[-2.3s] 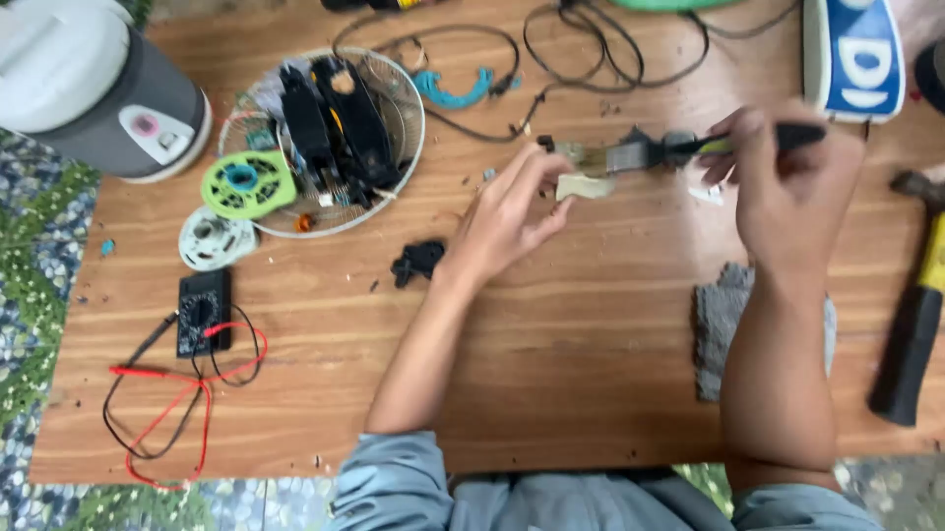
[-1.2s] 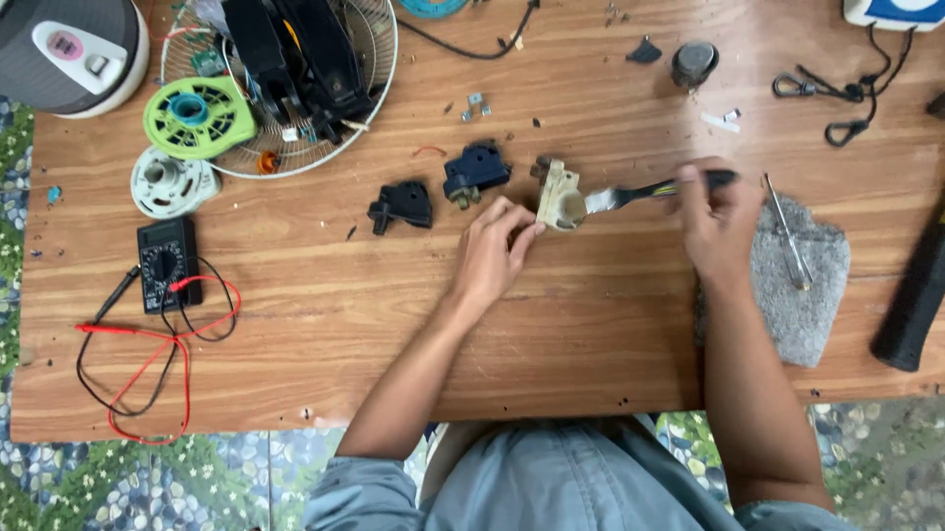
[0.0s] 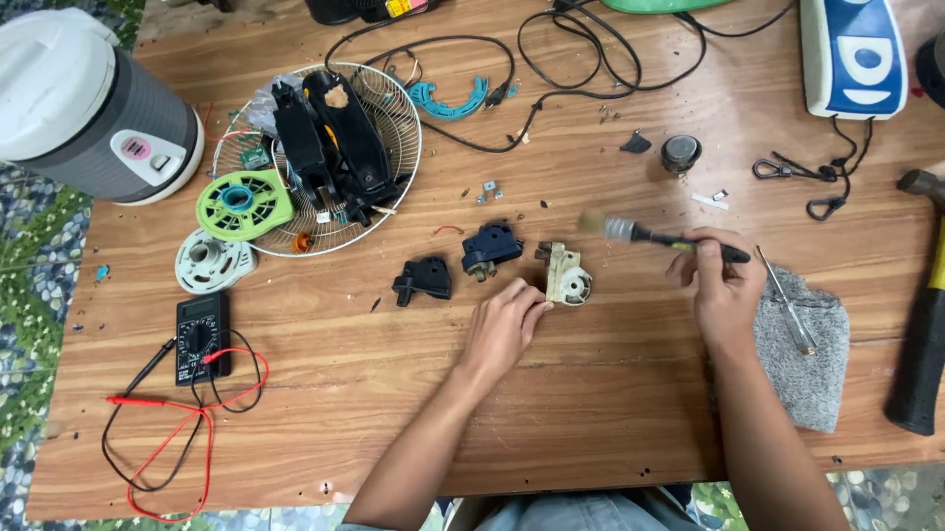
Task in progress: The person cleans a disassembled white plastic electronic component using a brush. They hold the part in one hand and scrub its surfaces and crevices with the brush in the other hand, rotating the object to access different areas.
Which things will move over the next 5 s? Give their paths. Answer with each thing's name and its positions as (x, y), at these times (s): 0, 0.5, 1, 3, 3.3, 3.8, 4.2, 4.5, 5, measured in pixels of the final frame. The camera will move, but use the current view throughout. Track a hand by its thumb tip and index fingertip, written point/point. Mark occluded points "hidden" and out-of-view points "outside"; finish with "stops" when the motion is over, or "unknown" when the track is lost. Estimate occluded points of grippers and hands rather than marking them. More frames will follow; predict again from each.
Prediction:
black-handled paintbrush: (663, 239) (657, 252) (651, 264) (659, 281) (652, 282) (652, 277) stops
left hand: (548, 308)/(544, 310) (553, 306)/(545, 305) (546, 318)/(534, 266) outside (594, 322)/(537, 337) (582, 296)/(527, 319) (544, 332)/(532, 271) (532, 323)/(529, 264) (520, 312)/(514, 255)
right hand: (706, 237)/(685, 237) (701, 243)/(681, 248) (688, 249)/(673, 260) (704, 262)/(676, 273) (694, 260)/(666, 272) (698, 254)/(669, 266) (690, 253)/(670, 270) stops

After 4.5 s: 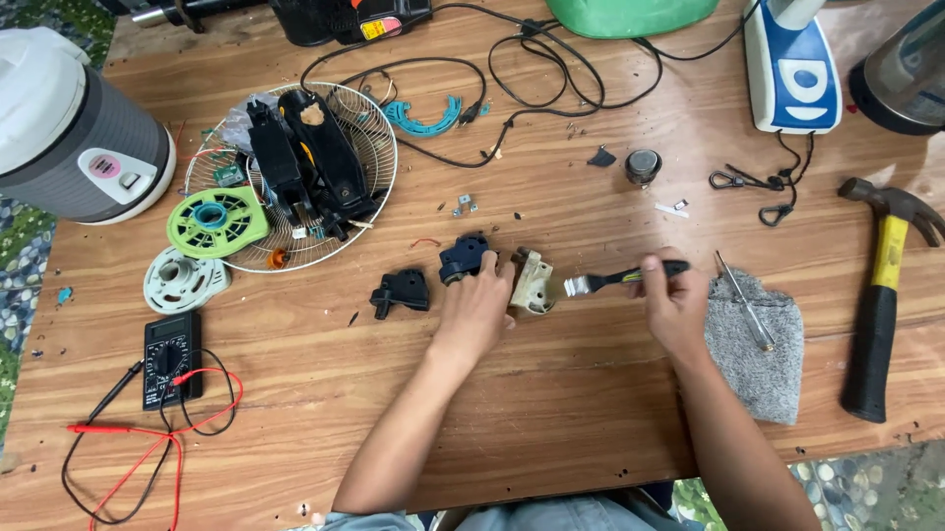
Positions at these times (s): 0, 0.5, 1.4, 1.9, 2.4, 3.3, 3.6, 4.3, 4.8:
white plastic gearbox housing: (532, 282) (532, 282) (532, 282) (532, 282) (554, 271) (552, 257) (561, 258) (573, 264) (553, 282)
black-handled paintbrush: (616, 277) (617, 274) (606, 275) (622, 279) (616, 263) (639, 280) (650, 276) (632, 277) (635, 280)
left hand: (507, 330)/(502, 272) (495, 319)/(488, 264) (493, 323)/(486, 252) (507, 320)/(524, 247) (545, 304)/(533, 236) (542, 300)/(529, 224) (547, 303)/(536, 225) (553, 307)/(537, 227) (542, 333)/(519, 254)
right hand: (650, 257)/(631, 272) (649, 257)/(632, 275) (650, 257)/(634, 278) (658, 260)/(636, 271) (668, 264)/(649, 260) (694, 266)/(676, 271) (694, 261)/(669, 268) (686, 259)/(660, 268) (678, 256)/(651, 273)

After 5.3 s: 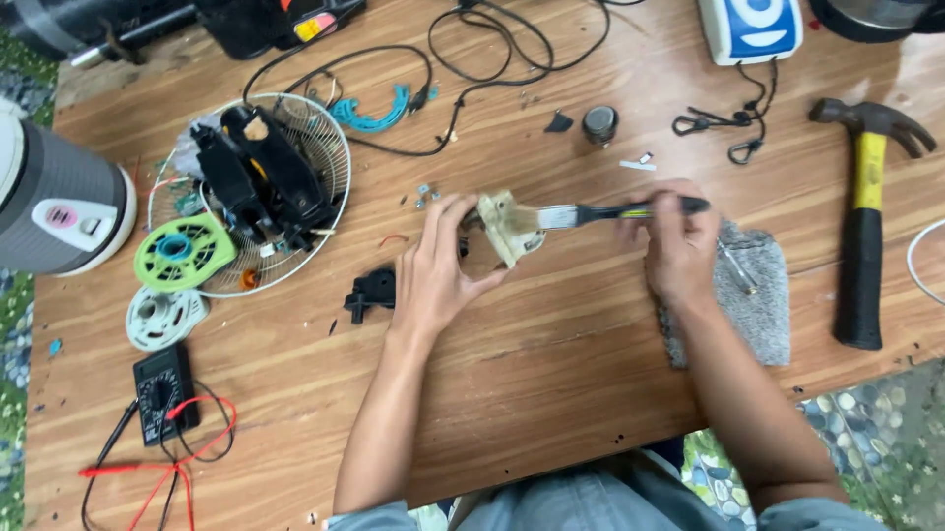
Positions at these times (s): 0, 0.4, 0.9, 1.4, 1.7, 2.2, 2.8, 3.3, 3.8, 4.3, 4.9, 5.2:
white plastic gearbox housing: (506, 229) (483, 164) (480, 151) (483, 156) (488, 152) (490, 151) (487, 151) (481, 160) (482, 158) (484, 162) (491, 150) (497, 162)
black-handled paintbrush: (608, 212) (646, 128) (647, 135) (648, 148) (634, 166) (647, 168) (616, 168) (623, 165) (618, 160) (628, 147) (667, 122) (644, 133)
left hand: (505, 271)/(476, 198) (492, 218)/(431, 135) (491, 194)/(435, 122) (496, 197)/(437, 123) (496, 200)/(437, 122) (494, 200)/(438, 121) (495, 206)/(435, 125) (501, 209)/(427, 126) (503, 206)/(429, 126) (502, 210)/(427, 127) (495, 206)/(435, 124) (498, 203)/(442, 126)
right hand: (656, 191)/(640, 202) (714, 80)/(686, 103) (715, 102)/(693, 126) (714, 117)/(682, 136) (719, 112)/(685, 132) (721, 122)/(689, 141) (707, 122)/(665, 142) (693, 142)/(647, 150) (688, 140)/(651, 138) (712, 136)/(657, 129) (765, 104)/(715, 117) (746, 125)/(699, 121)

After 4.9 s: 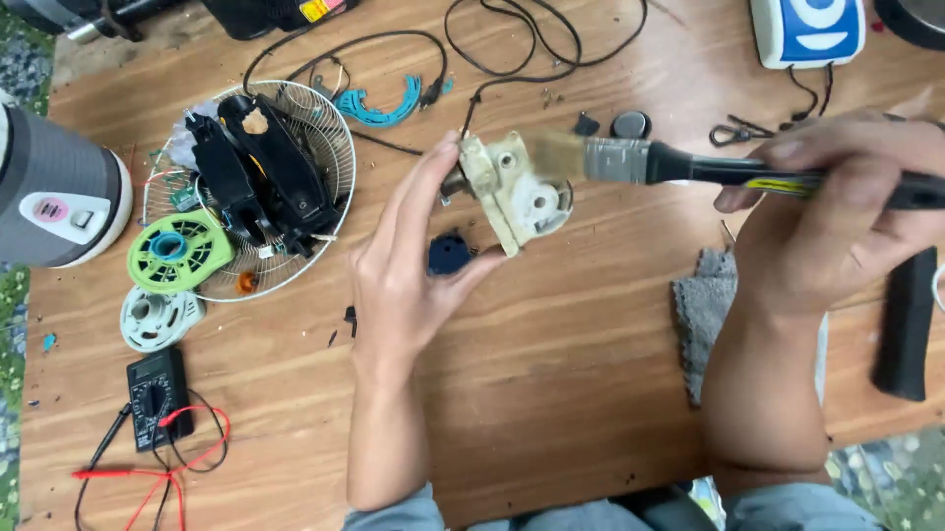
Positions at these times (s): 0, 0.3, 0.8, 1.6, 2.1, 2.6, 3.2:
white plastic gearbox housing: (512, 190) (518, 204) (533, 213) (527, 210) (529, 212) (538, 216) (530, 215)
black-handled paintbrush: (723, 171) (695, 182) (704, 191) (695, 209) (703, 181) (737, 160) (697, 223)
left hand: (513, 253)/(449, 160) (516, 249)/(457, 163) (527, 254)/(480, 171) (527, 257)/(473, 168) (524, 259)/(469, 170) (518, 244)/(488, 176) (520, 248)/(479, 174)
right hand: (859, 170)/(782, 167) (832, 194)/(762, 171) (851, 187)/(787, 185) (823, 204)/(764, 192) (831, 179)/(767, 185) (860, 143)/(796, 157) (844, 185)/(774, 193)

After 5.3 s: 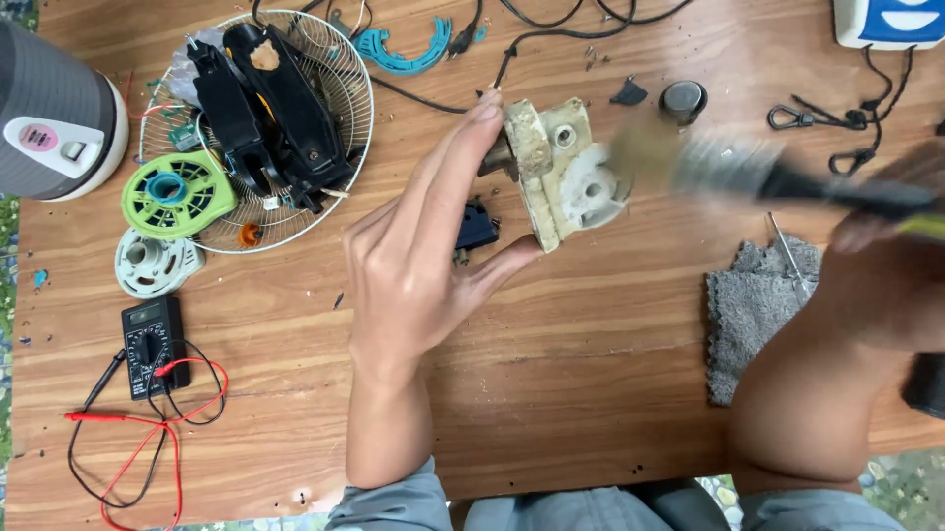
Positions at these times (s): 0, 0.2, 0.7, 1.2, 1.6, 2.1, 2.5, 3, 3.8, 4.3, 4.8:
white plastic gearbox housing: (563, 171) (562, 170) (573, 185) (544, 143) (524, 115) (510, 114) (504, 117) (484, 130) (474, 140) (479, 158) (542, 170)
black-handled paintbrush: (820, 187) (811, 179) (820, 182) (818, 131) (780, 71) (748, 119) (720, 149) (782, 131) (752, 173) (791, 176) (805, 143)
left hand: (553, 233)/(490, 119) (552, 222)/(497, 118) (545, 235)/(530, 134) (571, 220)/(457, 101) (536, 177)/(463, 103) (478, 161)/(507, 144) (456, 172)/(516, 148) (408, 176)/(515, 120) (378, 174)/(543, 140) (386, 195)/(530, 146) (523, 234)/(513, 139)
right hand: outside/(933, 211) (938, 210)/(882, 194) (921, 149)/(869, 153) (907, 110)/(864, 100) (884, 123)/(818, 132) (893, 121)/(837, 113) (892, 152)/(820, 142) (927, 123)/(874, 126) outside/(894, 134) outside/(902, 163) outside/(904, 133)

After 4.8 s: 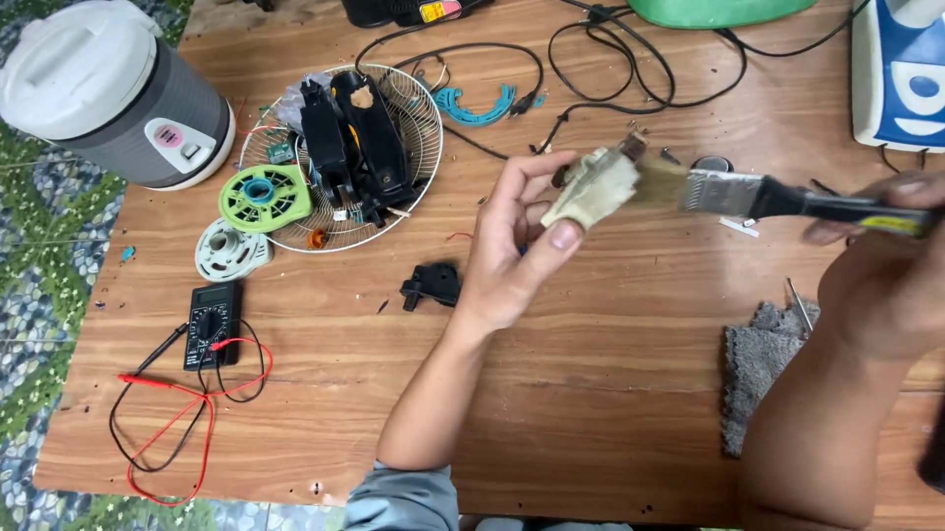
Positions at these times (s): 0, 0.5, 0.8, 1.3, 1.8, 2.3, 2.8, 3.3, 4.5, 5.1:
white plastic gearbox housing: (595, 186) (593, 178) (610, 191) (603, 201) (609, 201) (648, 252) (608, 260) (599, 267) (579, 224) (584, 211)
black-handled paintbrush: (812, 204) (796, 203) (793, 192) (809, 179) (792, 175) (863, 209) (821, 239) (807, 291) (779, 184) (777, 197)
left hand: (577, 228)/(573, 164) (613, 246)/(544, 129) (617, 257)/(530, 115) (613, 264)/(544, 110) (620, 260)/(564, 110) (646, 325)/(613, 157) (616, 328)/(563, 164) (606, 332)/(571, 174) (590, 291)/(547, 138) (594, 280)/(545, 132)
right hand: outside/(895, 202) (924, 195)/(877, 194) (943, 200)/(882, 204) outside/(891, 196) (906, 166)/(867, 171) outside outside/(898, 231) outside/(904, 258) (890, 187)/(853, 202) (884, 180)/(840, 198)

